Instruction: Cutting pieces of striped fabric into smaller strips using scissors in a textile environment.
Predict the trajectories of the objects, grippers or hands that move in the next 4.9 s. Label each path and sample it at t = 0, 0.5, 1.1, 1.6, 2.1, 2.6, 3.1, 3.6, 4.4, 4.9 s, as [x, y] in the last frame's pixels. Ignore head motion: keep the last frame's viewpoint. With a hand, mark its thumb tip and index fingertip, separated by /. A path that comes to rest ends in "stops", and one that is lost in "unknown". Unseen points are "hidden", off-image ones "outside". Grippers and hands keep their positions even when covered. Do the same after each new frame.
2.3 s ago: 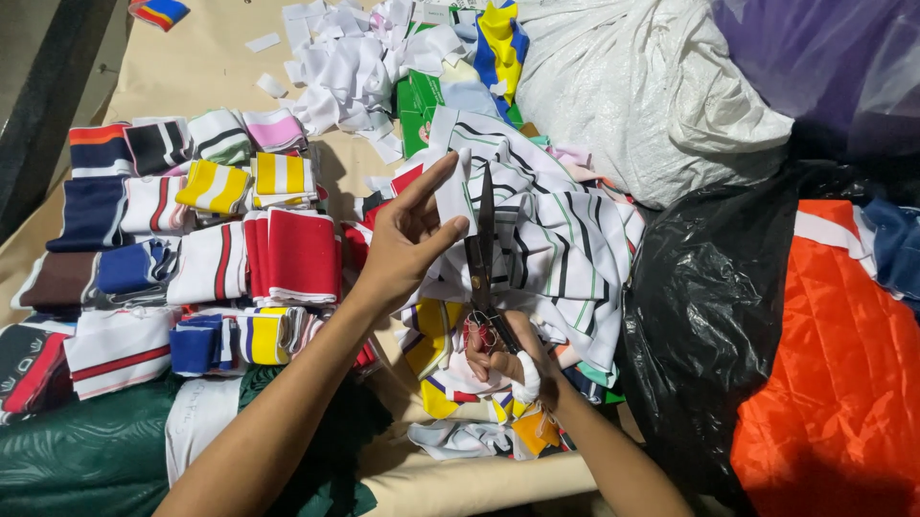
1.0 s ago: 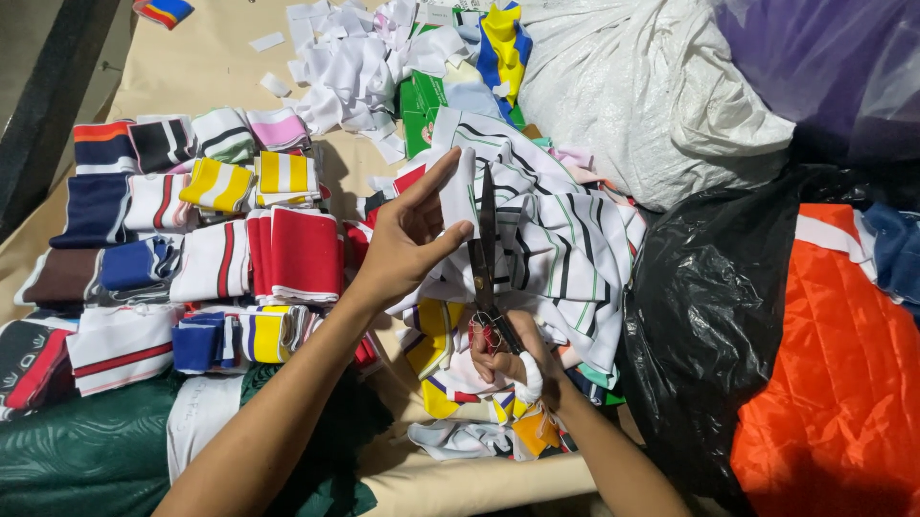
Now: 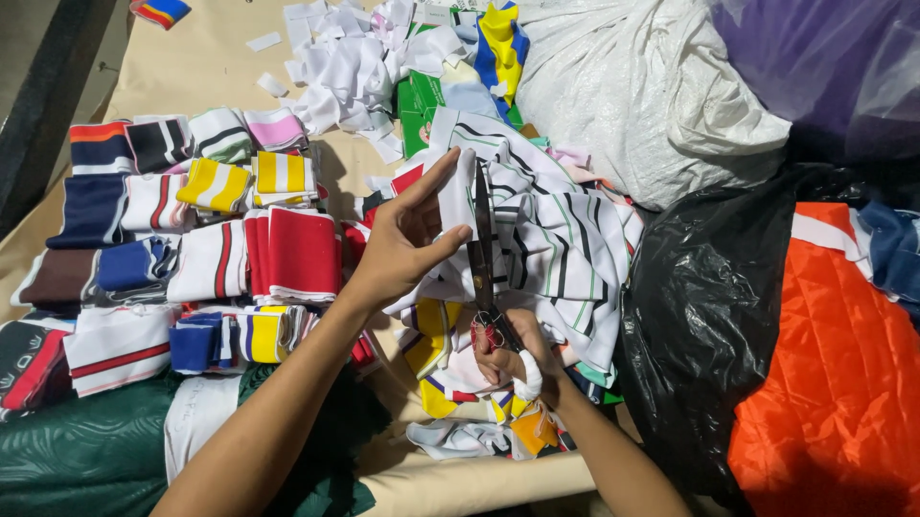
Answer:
left hand: [475, 228]/[456, 141] [476, 238]/[457, 144] [472, 229]/[454, 147] [462, 215]/[449, 152] [465, 221]/[447, 148] [475, 228]/[457, 149] [471, 220]/[463, 154] [475, 235]/[458, 179] [479, 229]/[470, 210] [480, 232]/[471, 220]

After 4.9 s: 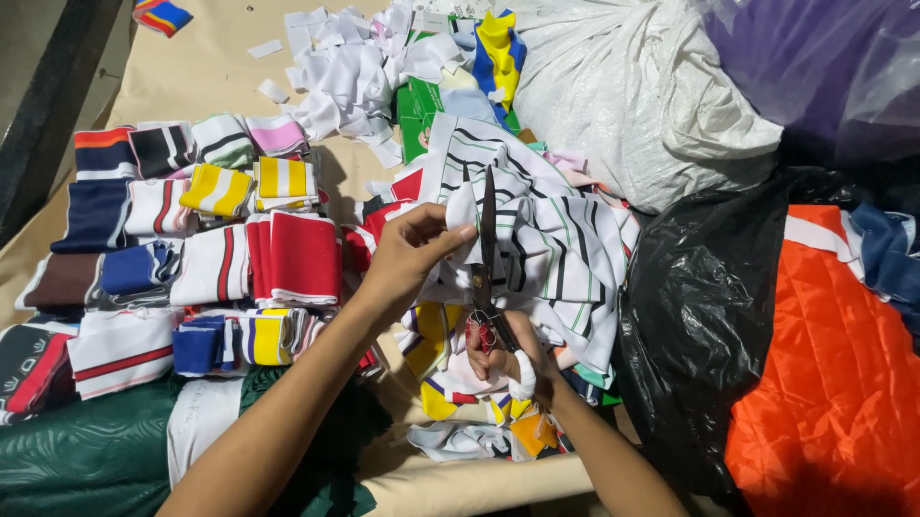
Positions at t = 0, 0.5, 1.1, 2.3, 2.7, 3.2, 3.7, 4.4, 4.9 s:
left hand: [478, 235]/[469, 223] [463, 218]/[456, 211] [469, 223]/[465, 194] [459, 215]/[463, 196] [448, 206]/[449, 182] [446, 205]/[442, 177] [461, 224]/[450, 187] [470, 235]/[459, 197] [472, 233]/[459, 194]

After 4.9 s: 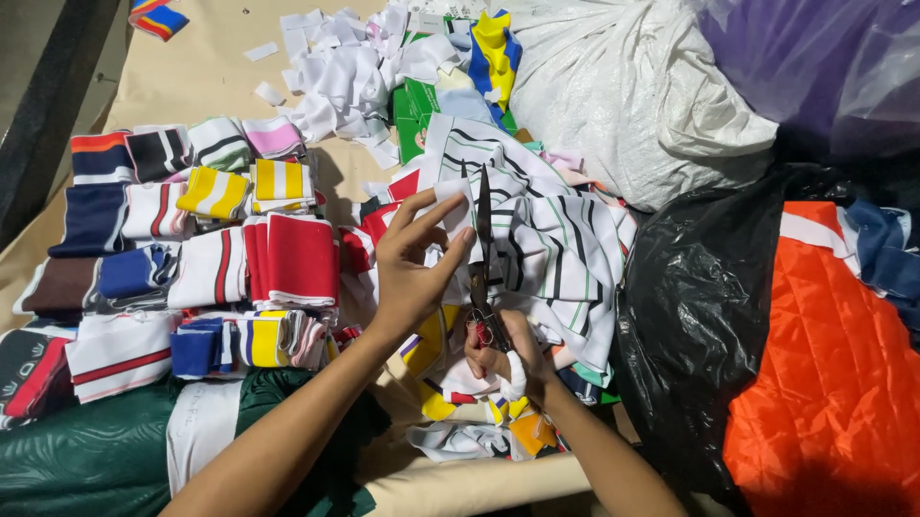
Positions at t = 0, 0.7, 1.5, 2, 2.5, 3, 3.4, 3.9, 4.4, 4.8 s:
large black tailor scissors: [479, 286] [480, 285] [478, 285] [480, 285] [481, 285] [482, 284] [484, 284] [475, 286] [501, 266] [548, 249]
white fabric with black and green stripes: [459, 215] [462, 216] [459, 216] [462, 222] [459, 216] [465, 221] [467, 221] [450, 214] [449, 234] [468, 257]
left hand: [467, 233]/[454, 195] [467, 234]/[453, 196] [467, 233]/[453, 193] [473, 238]/[462, 198] [460, 230]/[448, 190] [470, 240]/[460, 199] [472, 240]/[462, 199] [450, 221]/[435, 182] [439, 211]/[428, 180] [502, 281]/[511, 273]
right hand: [473, 352]/[466, 347] [469, 348]/[467, 348] [469, 349]/[469, 350] [469, 350]/[470, 347] [475, 352]/[468, 347] [478, 349]/[468, 344] [479, 347]/[471, 345] [472, 354]/[465, 355] [477, 323]/[458, 340] [498, 286]/[499, 293]

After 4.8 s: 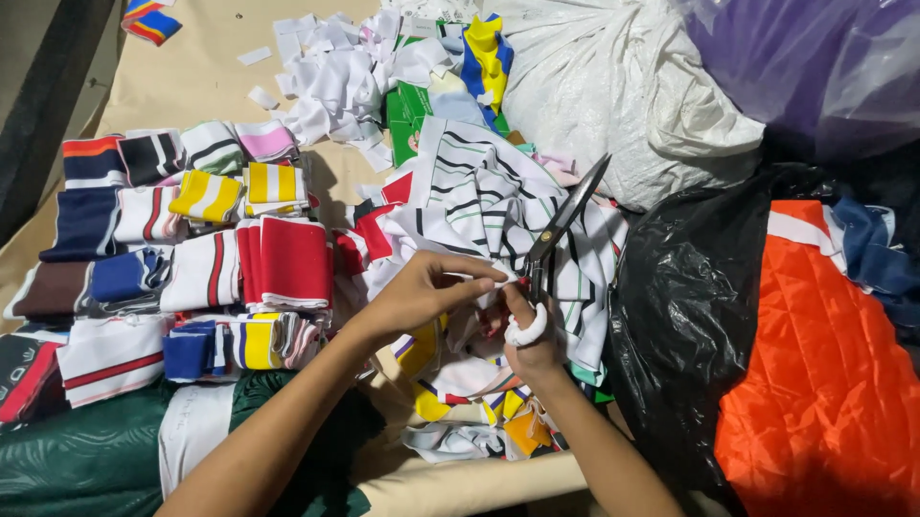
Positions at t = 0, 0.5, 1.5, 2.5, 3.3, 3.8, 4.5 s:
large black tailor scissors: [542, 250] [536, 252] [554, 253] [539, 253] [462, 284] stops
white fabric with black and green stripes: [463, 258] [461, 262] [465, 264] [459, 248] [424, 218] stops
left hand: [496, 282]/[505, 274] [480, 277]/[465, 274] [474, 272]/[473, 246] [456, 238]/[464, 195] [420, 200]/[412, 140] [430, 232]/[430, 162] [418, 232]/[419, 154]
right hand: [493, 287]/[494, 294] [468, 300]/[486, 305] [498, 283]/[507, 290] [502, 288]/[508, 300] [484, 339]/[481, 332] [478, 368]/[462, 347] [484, 364]/[465, 358]

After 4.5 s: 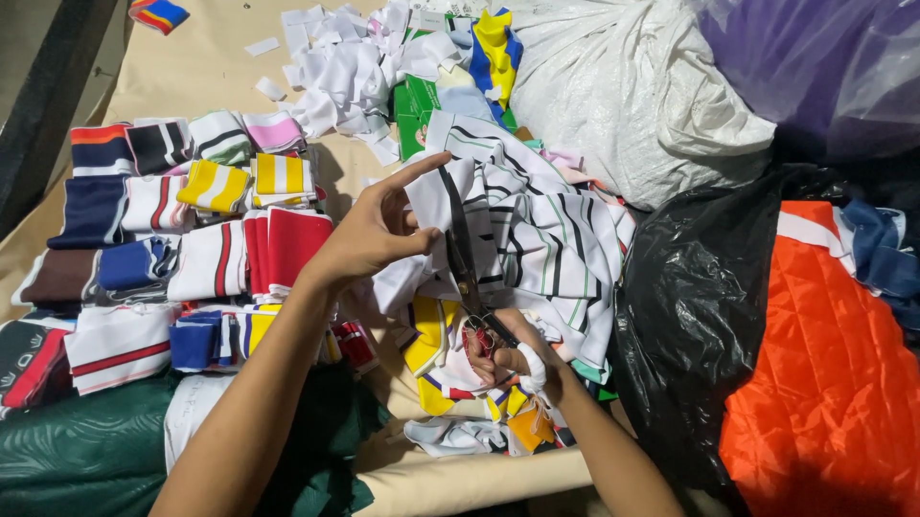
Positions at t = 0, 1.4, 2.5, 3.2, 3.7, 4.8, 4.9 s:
left hand: [425, 228]/[428, 149] [429, 235]/[434, 147] [432, 246]/[437, 146] [433, 249]/[437, 144] [435, 246]/[436, 143] [445, 231]/[437, 133] [445, 230]/[436, 132]
right hand: [489, 361]/[469, 355] [479, 356]/[477, 354] [478, 357]/[473, 351] [471, 354]/[477, 358] [473, 359]/[473, 354] [467, 347]/[480, 358] [466, 349]/[480, 358]

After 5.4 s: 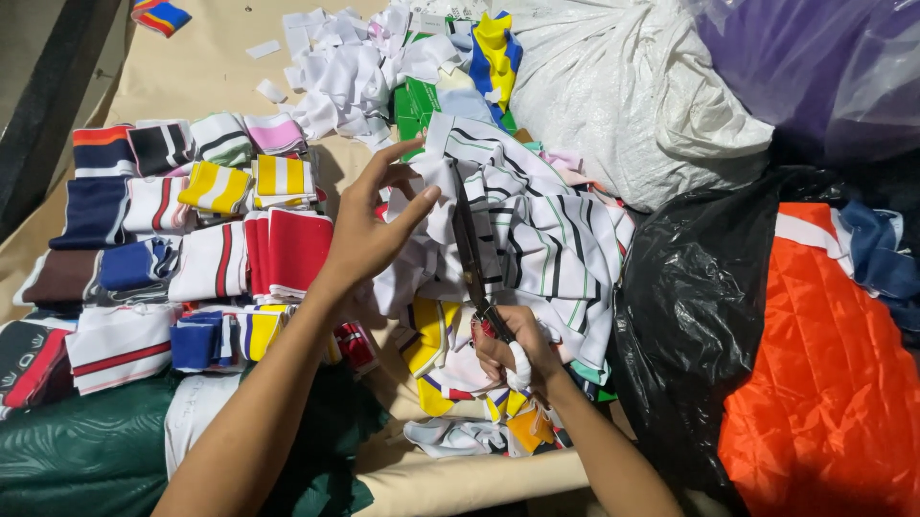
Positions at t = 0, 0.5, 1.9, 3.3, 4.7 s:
left hand: [438, 192]/[420, 137] [432, 194]/[438, 153] [459, 234]/[438, 145] [461, 236]/[440, 142] [462, 245]/[441, 149]
right hand: [468, 337]/[485, 352] [464, 345]/[482, 357] [479, 357]/[471, 353] [474, 352]/[476, 353] [463, 341]/[479, 358]

